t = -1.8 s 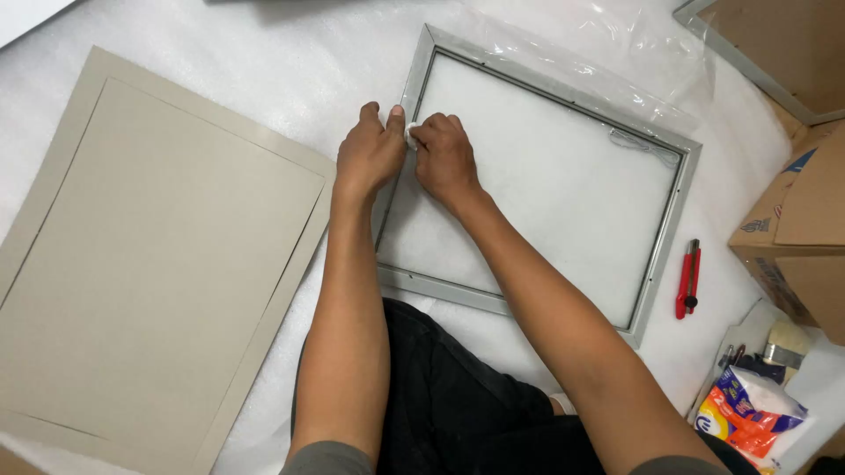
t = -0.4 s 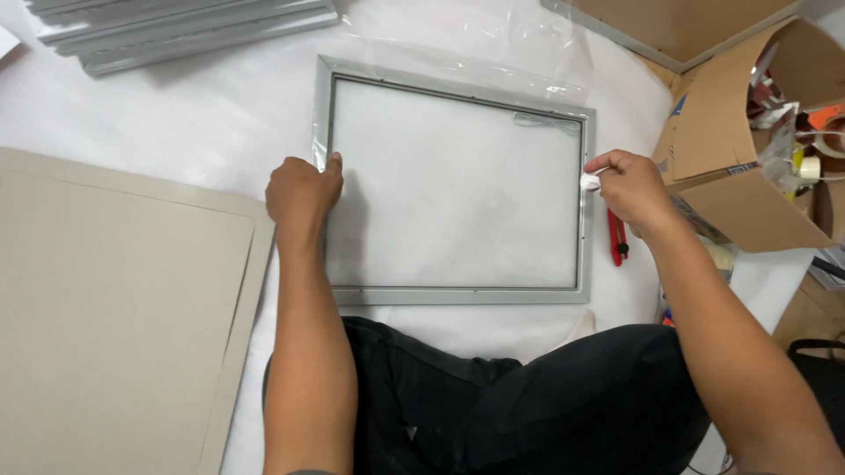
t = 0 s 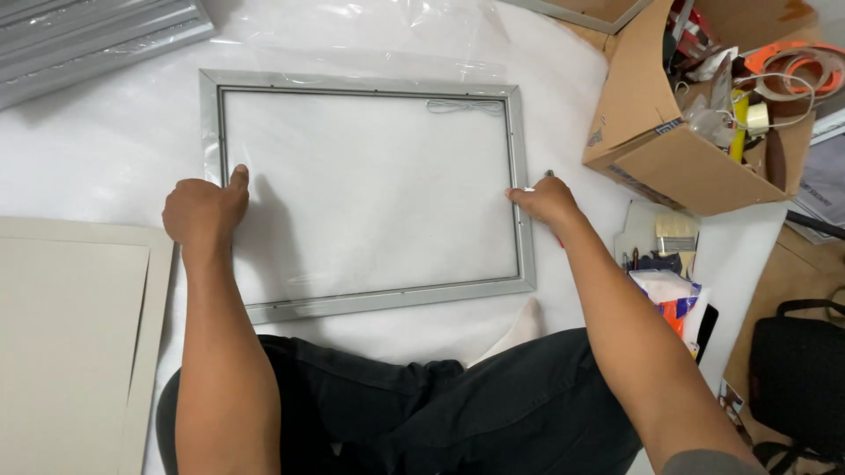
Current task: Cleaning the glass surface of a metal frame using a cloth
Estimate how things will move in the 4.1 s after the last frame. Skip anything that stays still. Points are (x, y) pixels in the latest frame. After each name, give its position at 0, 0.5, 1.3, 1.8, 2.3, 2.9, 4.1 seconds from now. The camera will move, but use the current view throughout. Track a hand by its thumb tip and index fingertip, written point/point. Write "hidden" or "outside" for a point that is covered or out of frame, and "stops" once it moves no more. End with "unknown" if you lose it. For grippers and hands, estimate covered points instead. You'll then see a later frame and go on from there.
gray metal frame with glass pane: (372, 194) (390, 187) (386, 178) stops
small white cleaning cloth: (527, 191) (549, 185) (513, 159) (419, 262) (413, 279) (401, 257) (415, 268)
left hand: (239, 173)/(210, 207) (230, 151)/(233, 204) (321, 158)/(287, 140) (425, 268)/(418, 262) (417, 289)/(407, 271) (410, 265)/(395, 245) (397, 270)/(388, 247)
right hand: (509, 195)/(532, 199) (521, 181)/(547, 194) (521, 166)/(511, 156) (437, 265)/(438, 256) (435, 271)/(430, 266) (421, 262)/(419, 260) (419, 261)/(420, 253)

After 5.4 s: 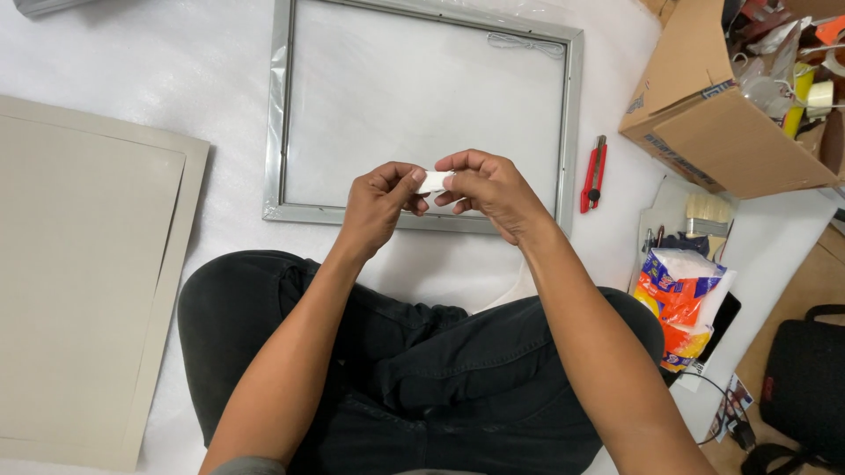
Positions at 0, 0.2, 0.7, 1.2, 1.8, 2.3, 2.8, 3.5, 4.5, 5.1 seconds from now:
small white cleaning cloth: (434, 182) (435, 178) (435, 189) (432, 200) (417, 200) (367, 200) (290, 166) (309, 137) (291, 33) outside
left hand: (419, 173)/(425, 178) (431, 179)/(426, 178) (426, 180)/(425, 195) (332, 128)/(318, 150) (208, 58)/(176, 41) (71, 35)/(112, 32) (54, 50)/(112, 44) (55, 52)/(116, 43) (92, 25)/(124, 34) (96, 26)/(135, 29)
right hand: (445, 182)/(438, 169) (442, 186)/(441, 178) (437, 198)/(437, 191) (436, 206)/(437, 196) (419, 203)/(424, 199) (369, 201)/(369, 195) (294, 167)/(284, 161) (289, 145)/(293, 117) (294, 39)/(290, 29) outside

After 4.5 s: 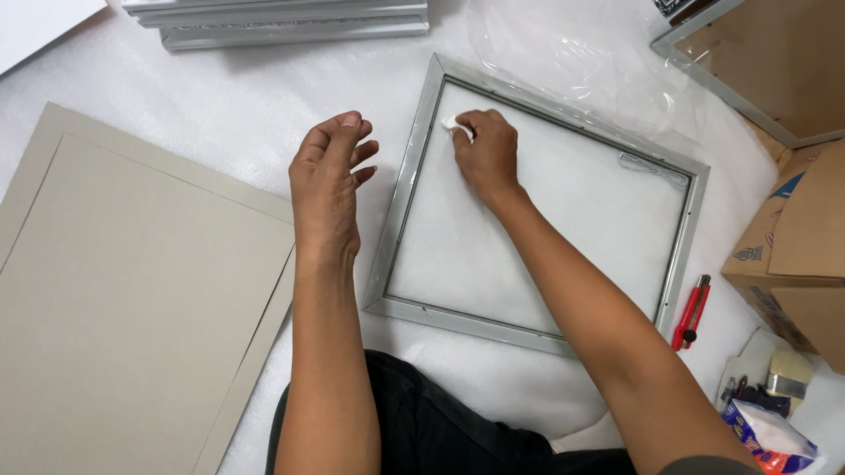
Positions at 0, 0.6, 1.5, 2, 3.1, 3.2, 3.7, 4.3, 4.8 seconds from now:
small white cleaning cloth: (456, 127) (445, 89) (419, 148) (402, 191) (390, 249) (381, 258) (375, 288) (410, 300) (424, 305)
left hand: (359, 120)/(361, 122) (353, 117)/(366, 116) (373, 134)/(381, 130) (374, 133)/(380, 130) (363, 136)/(373, 130) (364, 136)/(372, 131) (365, 138)/(376, 139) (375, 138)/(380, 134) (373, 145)/(378, 134)
right hand: (457, 133)/(456, 123) (452, 92)/(446, 92) (427, 155)/(419, 153) (410, 199)/(400, 196) (400, 258)/(391, 253) (390, 265)/(380, 261) (384, 293)/(382, 292) (430, 294)/(418, 307) (434, 311)/(426, 310)

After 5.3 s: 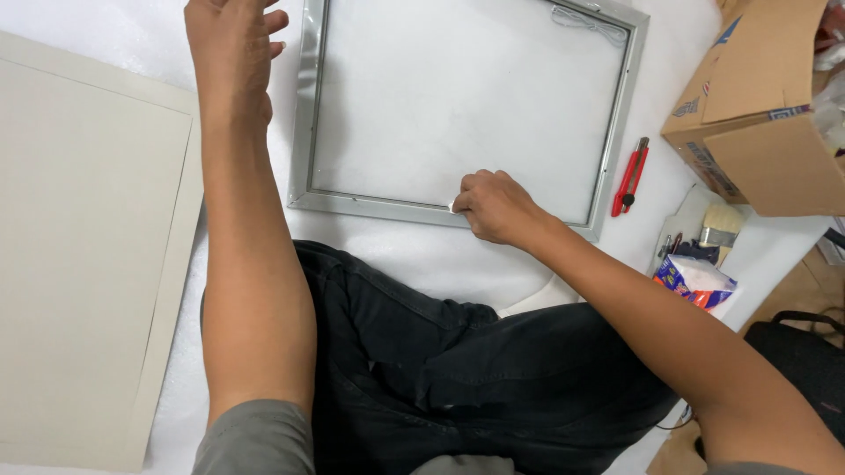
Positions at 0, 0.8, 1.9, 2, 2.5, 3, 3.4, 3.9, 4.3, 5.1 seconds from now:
small white cleaning cloth: (453, 206) (508, 212) (661, 92) (667, 85) (650, 77) (646, 76) (546, 91) (516, 101) (524, 100) outside
left hand: outside outside (323, 3)/(323, 16) (329, 14)/outside (357, 33)/(348, 9) (507, 119)/(495, 95) (545, 108)/(536, 86) (513, 89)/(517, 87) (532, 99)/(514, 84) outside
right hand: (469, 208)/(458, 214) (523, 214)/(514, 221) (664, 92)/(676, 67) (670, 84)/(687, 59) (645, 90)/(667, 63) (644, 85)/(664, 65) (565, 89)/(563, 75) (528, 96)/(531, 63) (529, 95)/(529, 81) (548, 90)/(540, 82)

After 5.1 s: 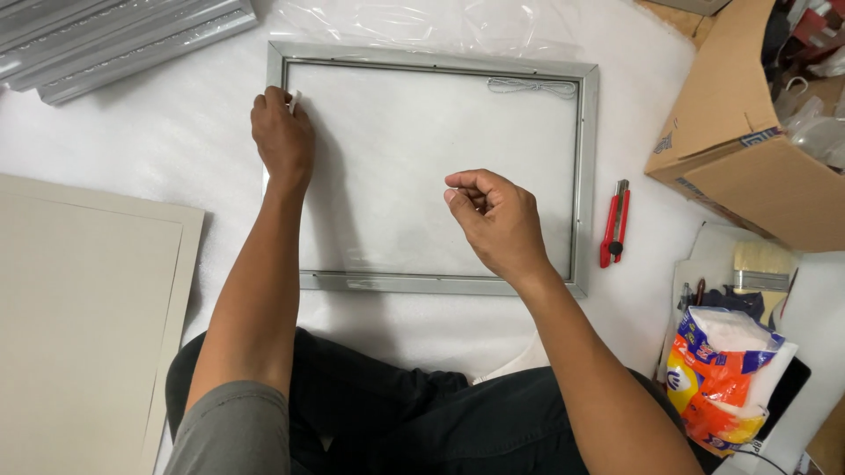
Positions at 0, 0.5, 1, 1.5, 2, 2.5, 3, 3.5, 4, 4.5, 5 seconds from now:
small white cleaning cloth: (293, 102) (305, 63) (321, 63) (352, 63) (395, 64) (346, 64) (408, 64) (450, 73) (494, 82) (577, 81) hidden
left hand: (295, 111)/(288, 99) (310, 85)/(300, 65) (338, 85)/(312, 63) (379, 76)/(354, 83) (443, 79)/(424, 84) (348, 73)/(350, 68) (405, 75)/(410, 86) (440, 79)/(448, 89) (520, 80)/(529, 69) (563, 84)/(580, 66) (565, 172)/(565, 173)
right hand: (449, 197)/(446, 188) (444, 194)/(441, 186) (439, 188)/(435, 182) (443, 190)/(439, 183) (454, 190)/(451, 180) (463, 196)/(461, 185) (469, 195)/(468, 181) (481, 189)/(482, 179) (517, 170)/(514, 162) (532, 161)/(528, 160) (546, 161)/(539, 159)

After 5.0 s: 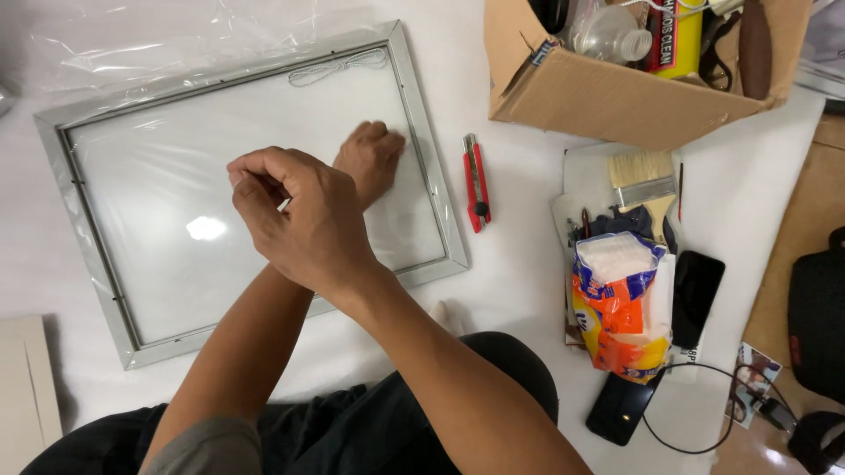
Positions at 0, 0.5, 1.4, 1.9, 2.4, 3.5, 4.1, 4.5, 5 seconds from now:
left hand: (398, 146)/(400, 147) (354, 183)/(358, 204) (354, 270)/(356, 275) (318, 117)/(320, 116) (292, 174)/(301, 180) (284, 124)/(286, 126) (301, 221)/(299, 225) (248, 83)/(256, 84) (295, 244)/(295, 250)
right hand: (237, 182)/(237, 180) (231, 189)/(232, 195) (232, 210)/(227, 213) (229, 194)/(226, 192) (220, 201)/(222, 200) (207, 209)/(215, 212) (235, 263)/(242, 245) (235, 229)/(244, 228) (233, 251)/(239, 237)

